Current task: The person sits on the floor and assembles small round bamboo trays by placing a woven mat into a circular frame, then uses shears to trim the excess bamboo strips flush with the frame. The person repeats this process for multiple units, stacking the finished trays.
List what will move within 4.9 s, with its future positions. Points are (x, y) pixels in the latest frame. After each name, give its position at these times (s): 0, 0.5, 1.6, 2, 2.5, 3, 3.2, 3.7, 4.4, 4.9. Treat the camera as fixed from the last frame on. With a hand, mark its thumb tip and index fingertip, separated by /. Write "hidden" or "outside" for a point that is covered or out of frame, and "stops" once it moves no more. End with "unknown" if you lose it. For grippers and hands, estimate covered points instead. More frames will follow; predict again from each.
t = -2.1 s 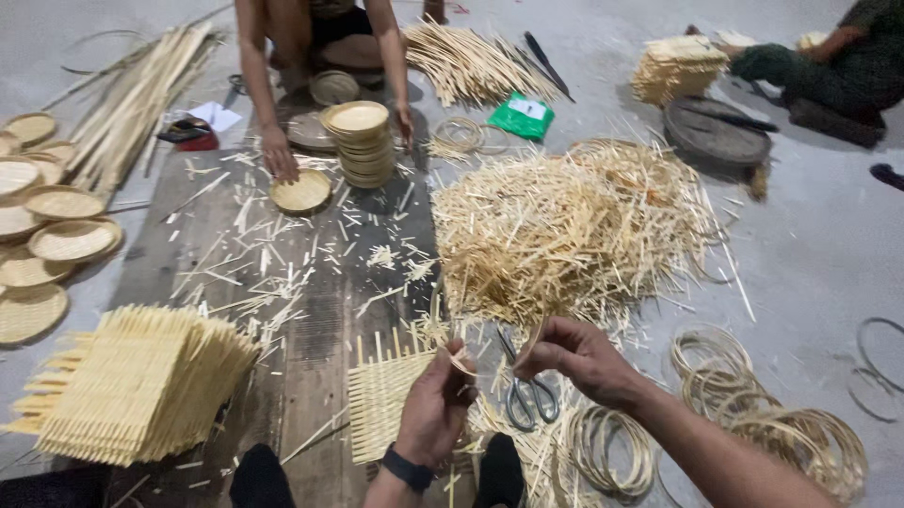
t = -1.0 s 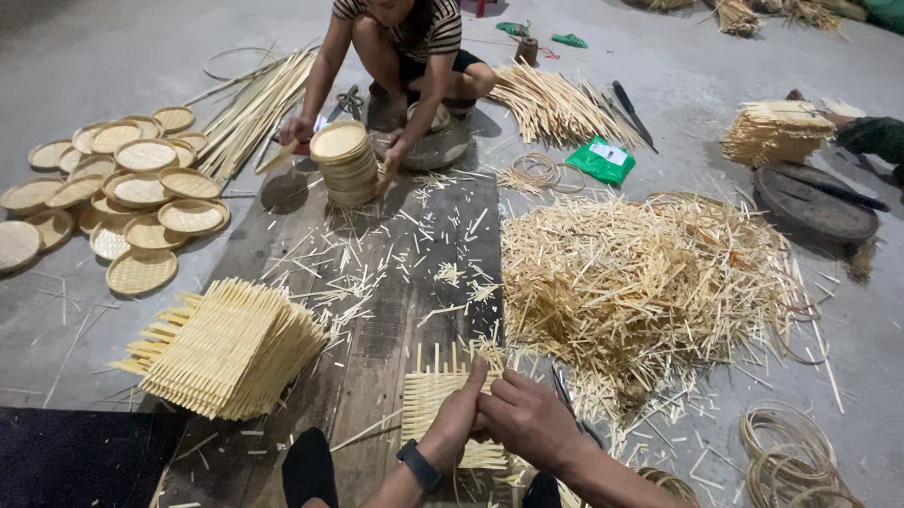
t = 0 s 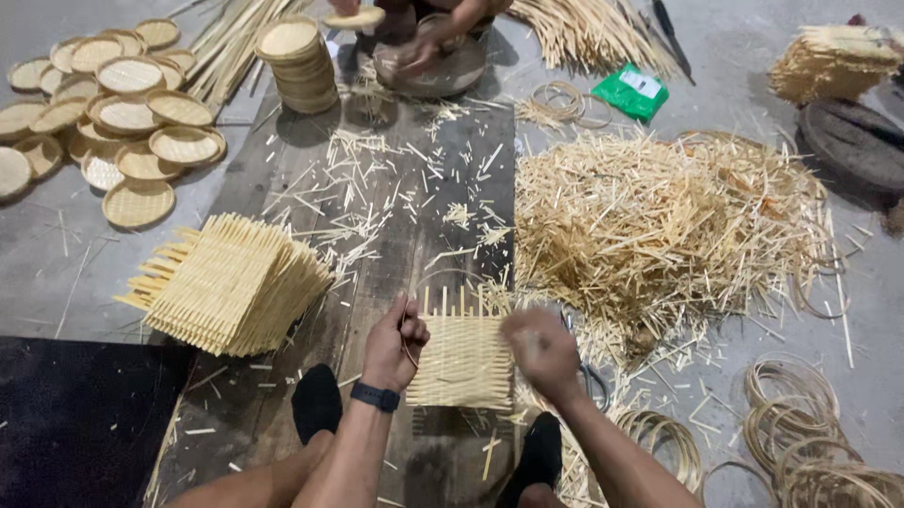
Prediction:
thin bamboo ring: (459, 317) (462, 364) (446, 350) (448, 362) (448, 367) (448, 370) (449, 369) (456, 366) (456, 374) (456, 379)
left hand: (399, 294)/(412, 311) (422, 314)/(419, 336) (408, 336)/(403, 337) (414, 353)/(407, 351) (413, 357)/(406, 359) (413, 361)/(405, 360) (412, 360)/(405, 359) (436, 337)/(431, 332) (452, 332)/(446, 333) (452, 334)/(443, 336)
right hand: (498, 335)/(499, 337) (507, 310)/(514, 333) (485, 344)/(488, 344) (483, 351)/(488, 346) (485, 357)/(490, 353) (484, 362)/(489, 357) (485, 364)/(490, 361) (460, 383)/(463, 401) (450, 411)/(448, 426) (455, 413)/(459, 432)

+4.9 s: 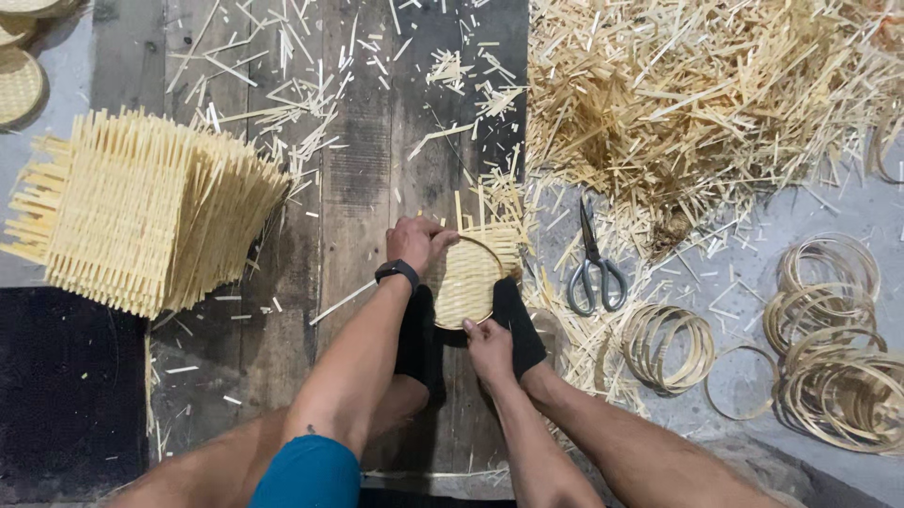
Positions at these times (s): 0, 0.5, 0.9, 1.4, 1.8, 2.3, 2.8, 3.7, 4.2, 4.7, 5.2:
woven bamboo mat: (466, 279) (463, 284) (462, 278) (462, 286) (458, 284) (451, 286) (455, 288) (478, 344) (493, 317) (512, 322) hidden
round dark wooden mold: hidden hidden hidden hidden hidden hidden (452, 279) (474, 295) (488, 275) (496, 277) (483, 267)
left hand: (456, 234)/(445, 233) (454, 231)/(446, 231) (455, 228)/(441, 231) (453, 229)/(435, 222) (417, 261)/(409, 262) (414, 262)/(414, 265) (407, 273)/(400, 257) (393, 268)/(385, 258) (399, 259)/(393, 250) (472, 272)/(447, 252) (499, 286)/(455, 244)
right hand: (464, 317)/(469, 334) (466, 231)/(468, 231) (468, 227)/(472, 233) (457, 218)/(466, 212) (425, 235)/(444, 237) (431, 237)/(447, 235) (475, 300)/(472, 288) (471, 329)/(447, 280) (466, 295)/(483, 251) (517, 269)/(535, 237) (572, 298)/(583, 282)

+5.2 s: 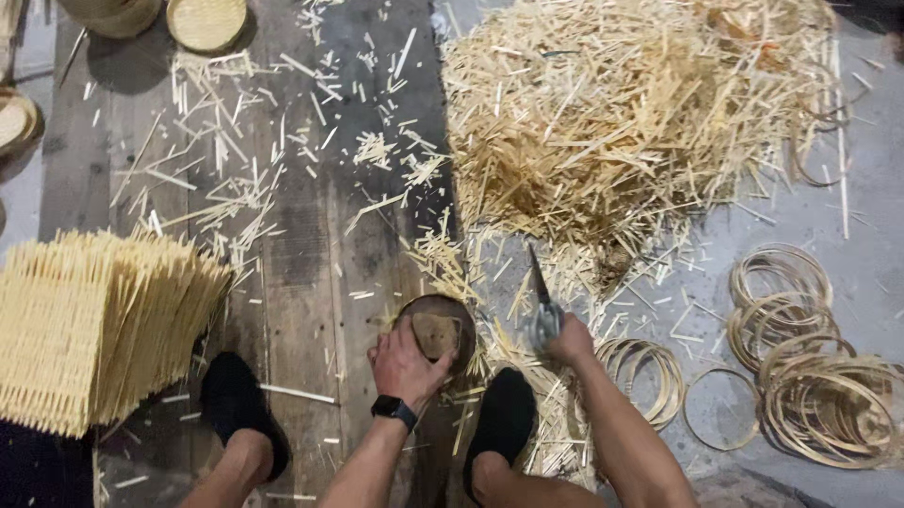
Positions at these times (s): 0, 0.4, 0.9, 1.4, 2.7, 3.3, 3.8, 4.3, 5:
round dark wooden mold: (435, 334) (432, 326) (437, 328) (435, 332) (427, 335) (427, 336) (427, 340) (417, 338) (429, 347)
metal shears: (544, 308) (518, 340) (509, 323) (495, 318) (506, 318) (499, 321) (500, 324) (495, 325) (487, 328)
left hand: (453, 351)/(404, 316) (463, 351)/(402, 313) (459, 358)/(411, 309) (448, 368)/(421, 307) (450, 360)/(419, 318) (451, 364)/(402, 318) (443, 371)/(416, 311) (444, 362)/(400, 312) (428, 377)/(442, 323)
right hand: (545, 342)/(555, 324) (512, 351)/(538, 334) (510, 332)/(531, 320) (506, 328)/(524, 317) (512, 331)/(535, 323) (513, 328)/(530, 319) (510, 329)/(528, 314) (507, 333)/(524, 319) (497, 335)/(517, 325)

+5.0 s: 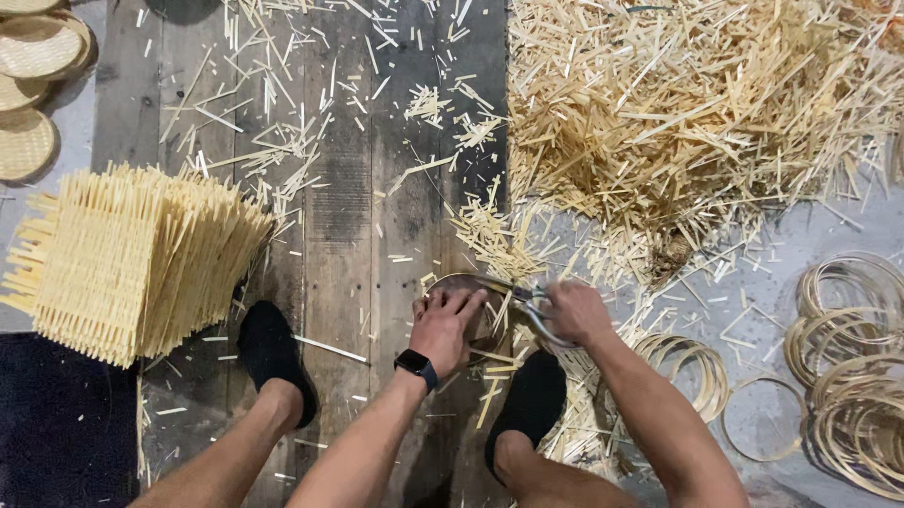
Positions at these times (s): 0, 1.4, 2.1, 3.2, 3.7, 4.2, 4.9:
thin bamboo ring: hidden (474, 330) (469, 318) hidden (439, 340) outside outside
woven bamboo mat: hidden hidden hidden hidden (439, 340) outside outside
round dark wooden mold: (465, 312) (471, 329) (468, 312) (486, 304) (523, 302) (491, 306) (431, 285)
metal shears: (528, 301) (579, 270) stops
left hand: (460, 341)/(482, 289) (434, 322)/(425, 329) (453, 345)/(451, 356) (469, 290)/(465, 294) (401, 321)/(396, 321) (427, 279)/(430, 285) (151, 264)/(97, 258)
right hand: (533, 309)/(554, 302) (511, 326)/(515, 328) (507, 341)/(506, 337) (484, 322)/(497, 303) (544, 315)/(545, 311) (521, 318)/(511, 302) (486, 304)/(479, 318)

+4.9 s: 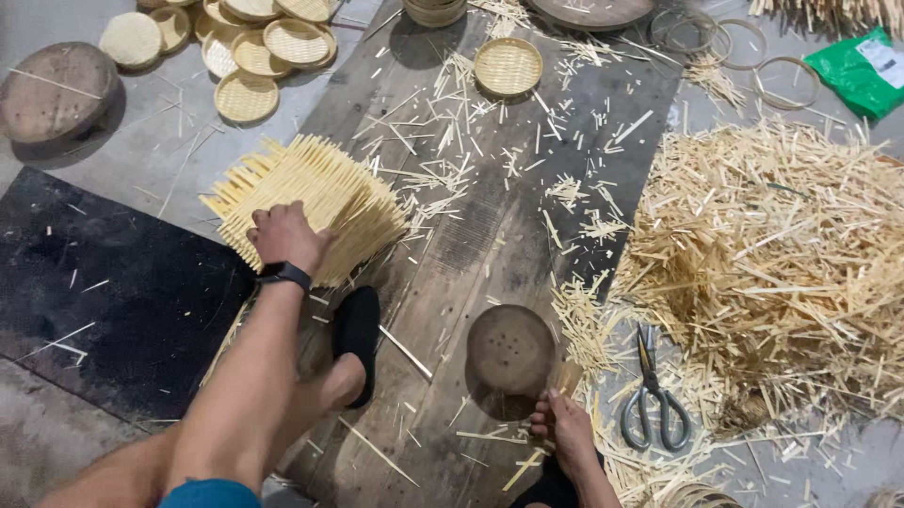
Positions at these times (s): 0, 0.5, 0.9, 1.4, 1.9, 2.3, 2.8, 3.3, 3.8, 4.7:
woven bamboo mat: (282, 205) (239, 118) (515, 351) (515, 365) (510, 360) (514, 356) (540, 349) stops
thin bamboo ring: hidden hidden hidden hidden hidden outside outside (763, 419) outside (579, 387)
left hand: (335, 229)/(305, 208) (222, 157)/(227, 165) (476, 372)/(493, 360) (469, 352)/(457, 349) (461, 348)/(453, 347) (464, 334)/(455, 325) (476, 311)/(463, 290) (693, 438)/(692, 449) (626, 362)/(633, 429) (532, 300)/(544, 317)
right hand: (555, 391)/(542, 401) (558, 397)/(543, 402) (569, 381)/(558, 377) (548, 381)/(552, 373) (557, 386)/(571, 382) outside outside (765, 459)/(797, 444) (616, 446)/(631, 448) (683, 374)/(643, 378)

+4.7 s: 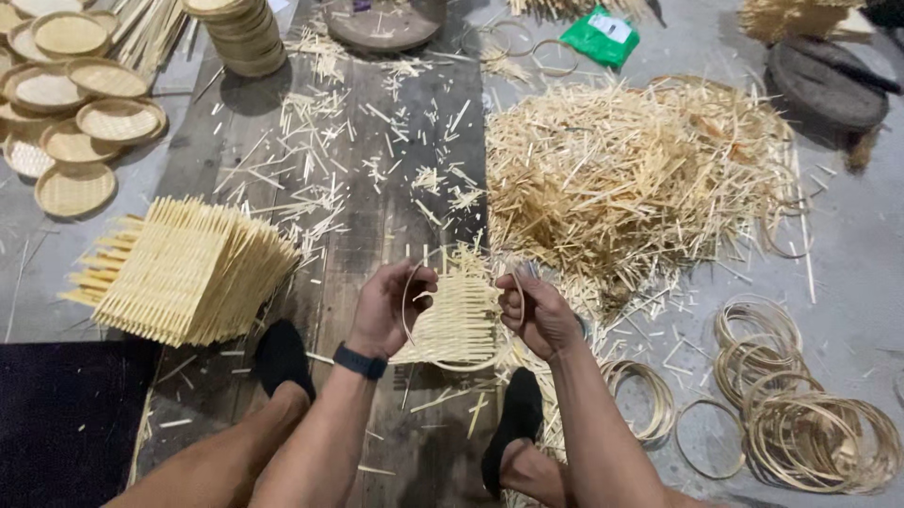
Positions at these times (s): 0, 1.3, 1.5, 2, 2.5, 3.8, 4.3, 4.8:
woven bamboo mat: (452, 319) (452, 319) (452, 319) (452, 319) (452, 319) (440, 308) (438, 312) (425, 311)
thin bamboo ring: (463, 310) (430, 322) (431, 322) (428, 322) (429, 326) (440, 326) (439, 330) (430, 330)
left hand: (403, 261)/(417, 269) (394, 317)/(389, 314) (393, 316)/(390, 311) (392, 318)/(386, 313) (390, 324)/(383, 319) (430, 287)/(426, 287) (429, 289)/(421, 289) (423, 292)/(417, 290)
right hand: (523, 267)/(503, 285) (464, 318)/(468, 305) (463, 316)/(467, 308) (462, 313)/(467, 309) (462, 314)/(467, 311) (431, 363)/(430, 383) (429, 367)/(428, 382) (434, 291)/(435, 288)

